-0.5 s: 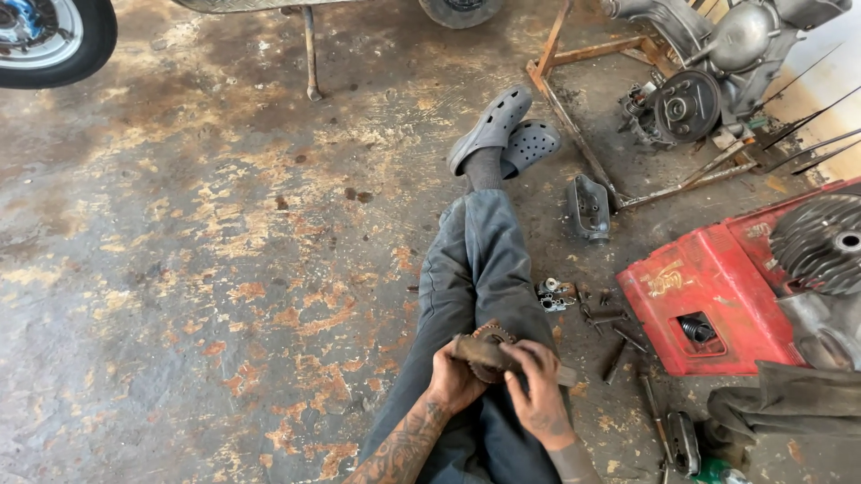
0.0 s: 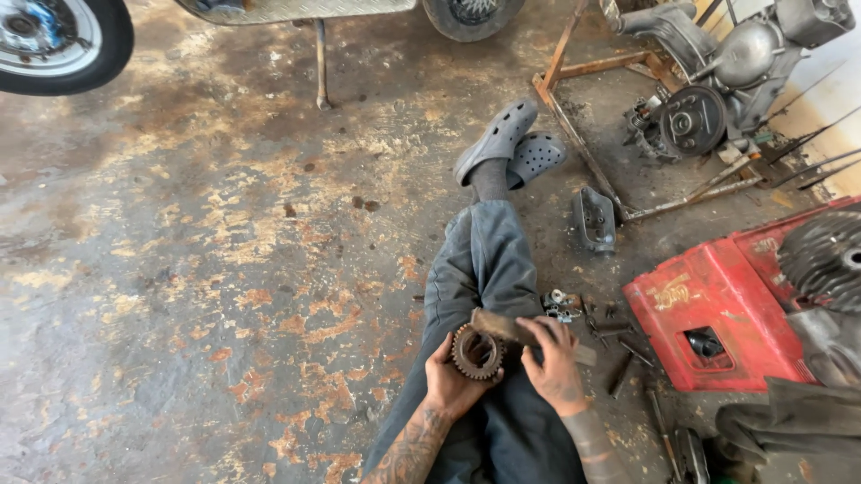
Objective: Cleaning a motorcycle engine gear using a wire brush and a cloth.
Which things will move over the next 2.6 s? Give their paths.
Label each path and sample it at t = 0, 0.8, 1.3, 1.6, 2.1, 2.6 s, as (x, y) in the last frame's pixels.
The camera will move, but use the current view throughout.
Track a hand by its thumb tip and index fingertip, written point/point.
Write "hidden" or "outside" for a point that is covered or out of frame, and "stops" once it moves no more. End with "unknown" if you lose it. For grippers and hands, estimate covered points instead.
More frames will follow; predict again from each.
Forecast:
wooden-handled wire brush: (517, 333) (505, 349) (489, 357) (499, 359) (496, 379) (500, 340)
right hand: (515, 355)/(512, 325) (509, 364)/(503, 336) (503, 370)/(494, 341) (509, 374)/(502, 345) (502, 396)/(498, 364) (491, 361)/(495, 334)

